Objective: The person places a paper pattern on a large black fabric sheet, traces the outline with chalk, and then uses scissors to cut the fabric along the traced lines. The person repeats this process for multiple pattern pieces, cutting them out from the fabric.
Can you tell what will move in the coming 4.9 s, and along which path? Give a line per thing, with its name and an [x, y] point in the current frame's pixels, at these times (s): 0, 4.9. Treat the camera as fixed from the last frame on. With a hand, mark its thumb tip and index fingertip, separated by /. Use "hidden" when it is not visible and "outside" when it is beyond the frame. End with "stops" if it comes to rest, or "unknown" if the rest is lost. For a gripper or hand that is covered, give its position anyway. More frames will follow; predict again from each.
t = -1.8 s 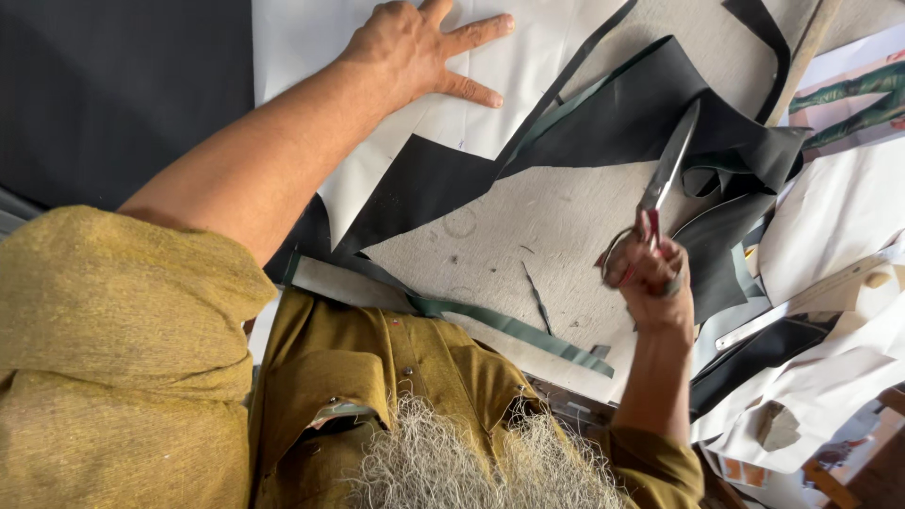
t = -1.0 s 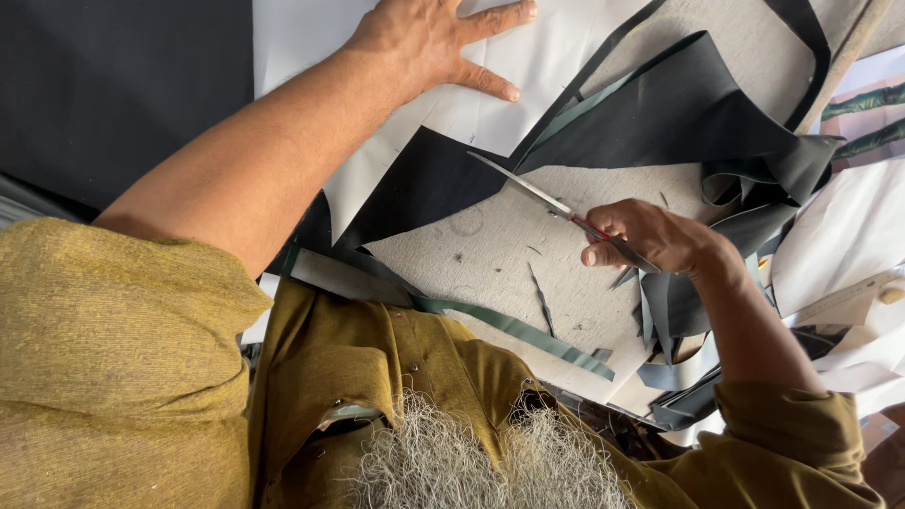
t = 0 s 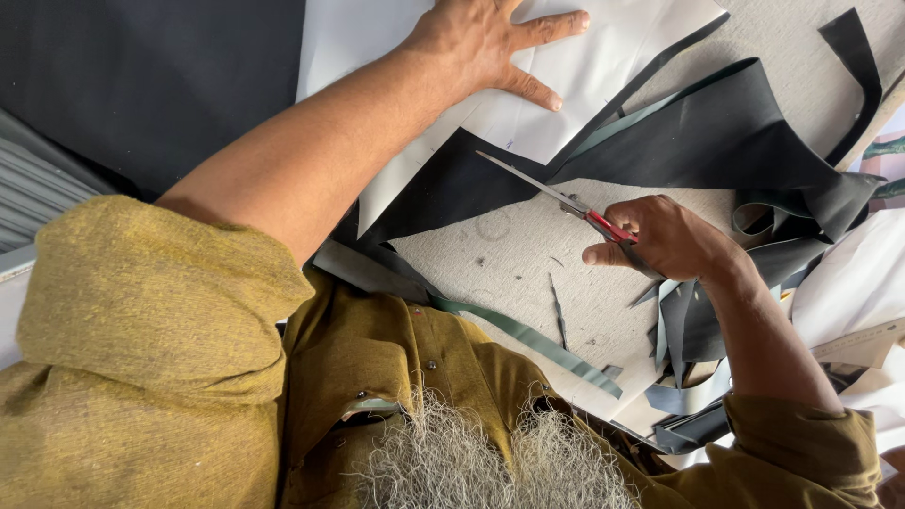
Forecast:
red-handled scissors: [580, 209] [373, 285]
right hand: [585, 261]/[618, 251] [333, 302]/[326, 318]

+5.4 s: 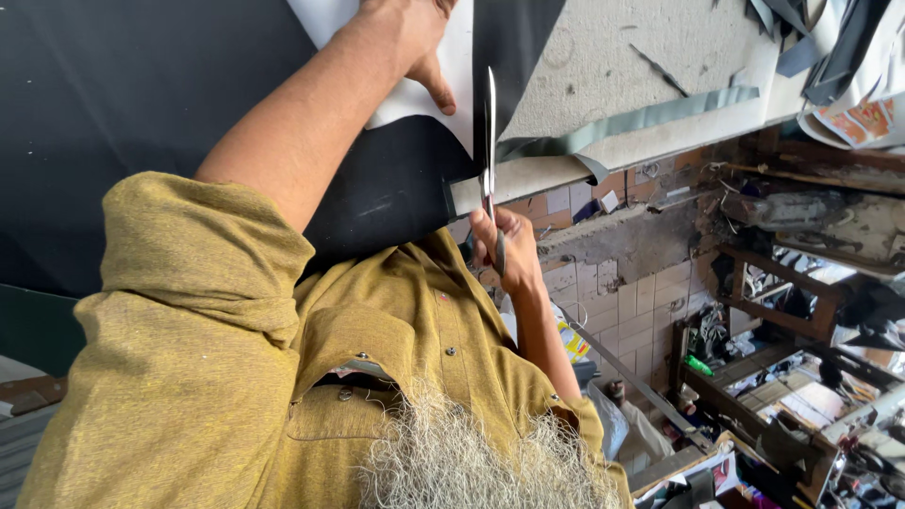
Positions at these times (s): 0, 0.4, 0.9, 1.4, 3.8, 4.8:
red-handled scissors: [488, 181] [487, 172] [487, 148] [484, 132] [492, 221] [495, 200]
left hand: [455, 97]/[432, 11] [457, 102]/[433, 12] [453, 107]/[430, 14] [447, 112]/[423, 17] [427, 123]/[414, 12] [423, 95]/outside
right hand: [475, 213]/[478, 238] [469, 193]/[476, 223] [466, 169]/[475, 205] [464, 155]/[470, 192] [500, 268]/[516, 277] [502, 245]/[526, 253]

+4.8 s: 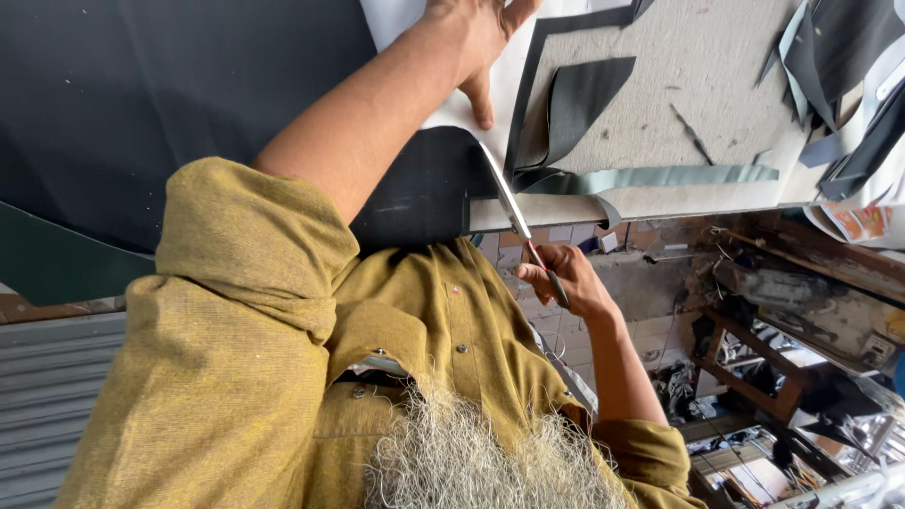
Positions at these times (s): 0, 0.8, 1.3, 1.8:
red-handled scissors: [519, 226] [525, 196] [538, 165] [525, 139]
left hand: [470, 110]/[485, 15] [468, 104]/[456, 34] [479, 96]/[460, 20] [467, 99]/[445, 16]
right hand: [518, 272]/[537, 282] [544, 244]/[564, 254] [558, 208]/[581, 202] [554, 179]/[578, 161]

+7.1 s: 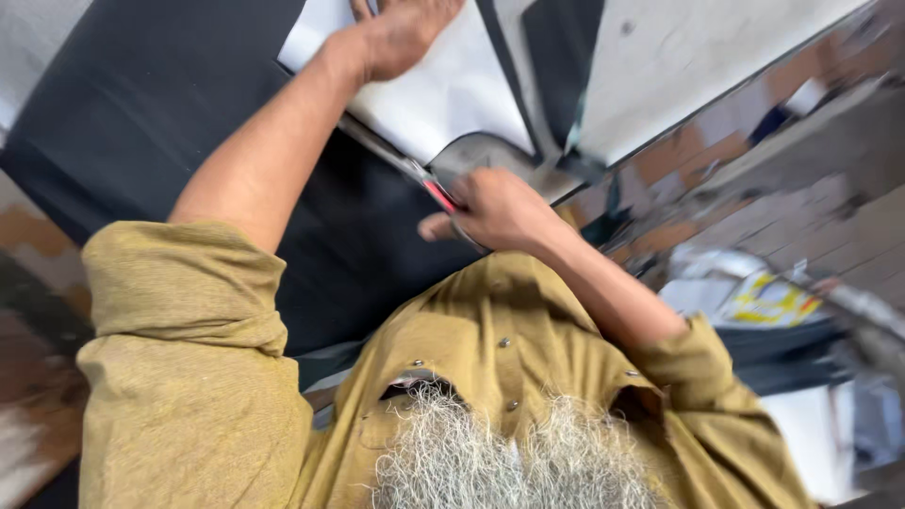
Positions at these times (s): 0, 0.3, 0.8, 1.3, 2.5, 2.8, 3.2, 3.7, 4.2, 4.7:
red-handled scissors: [417, 173] [630, 93] outside stops
pale tailor's chalk: hidden hidden hidden hidden hidden hidden [231, 22] [253, 16] outside outside
right hand: [430, 234]/[477, 218] [611, 144]/[633, 158] outside outside outside outside [250, 4]/[227, 6] outside/[251, 4] outside outside

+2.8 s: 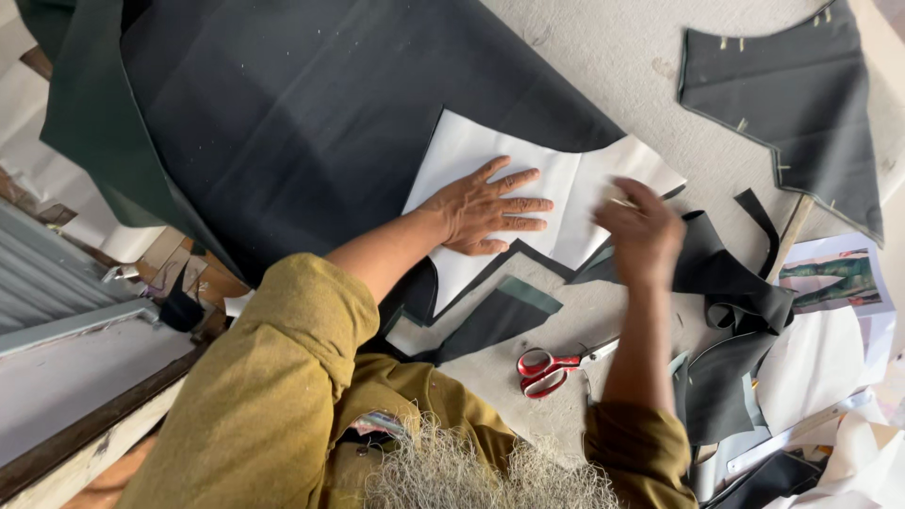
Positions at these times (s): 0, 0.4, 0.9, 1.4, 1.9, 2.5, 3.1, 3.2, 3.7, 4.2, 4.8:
pale tailor's chalk: hidden [466, 112] [472, 125] [574, 162] [573, 163] [623, 153] [600, 171] [605, 172] [615, 165] [662, 154] [696, 322]
left hand: [506, 247]/[542, 226] [512, 258]/[543, 233] [511, 267]/[546, 238] stops
right hand: [615, 208]/[624, 192] [477, 120]/[472, 103] [483, 131]/[477, 120] [587, 169]/[582, 157] [586, 169]/[581, 163] [631, 155]/[626, 157] [602, 174]/[610, 168] [608, 174]/[614, 170] [615, 168]/[623, 170] [666, 160]/[673, 155] [626, 237]/[653, 236]

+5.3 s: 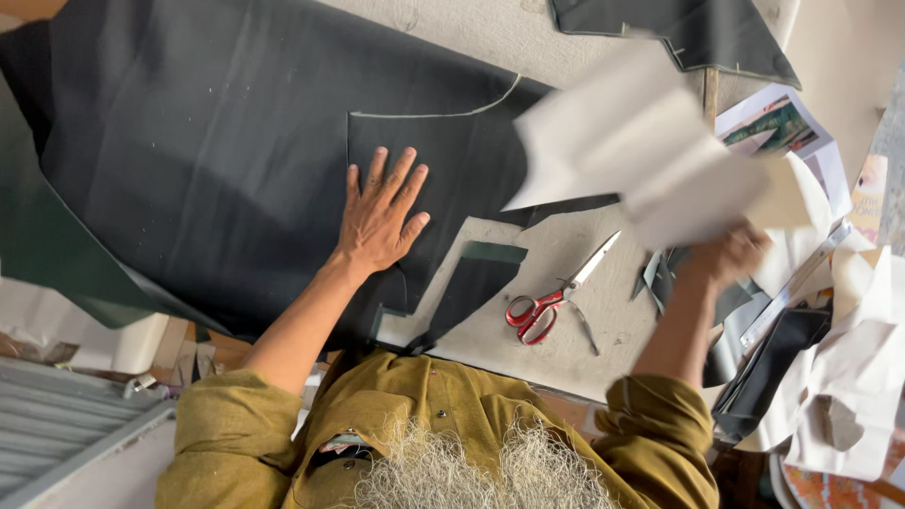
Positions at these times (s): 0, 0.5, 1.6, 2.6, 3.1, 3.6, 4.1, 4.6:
red-handled scissors: [564, 293] [564, 293] [682, 189] [654, 125] [647, 125] [634, 129] [629, 119] [612, 123]
white paper pattern: [636, 141] [686, 212] stops
large black fabric sheet: [240, 156] [240, 156] [384, 169] [389, 173] [394, 160] [389, 170] stops
left hand: [430, 217]/[425, 169] [497, 182]/[497, 142] [543, 141]/[531, 132] [541, 141]/[528, 145] [582, 156]/[534, 153] [556, 176]/[551, 176] [557, 177]/[551, 178] [562, 181]/[551, 183]
right hand: [756, 221]/[750, 216] [618, 306]/[615, 289] [734, 210]/[716, 254] [710, 137]/[687, 191] [704, 134]/[690, 197] [690, 133]/[682, 201] [693, 115]/[680, 179] [675, 126]/[674, 172]

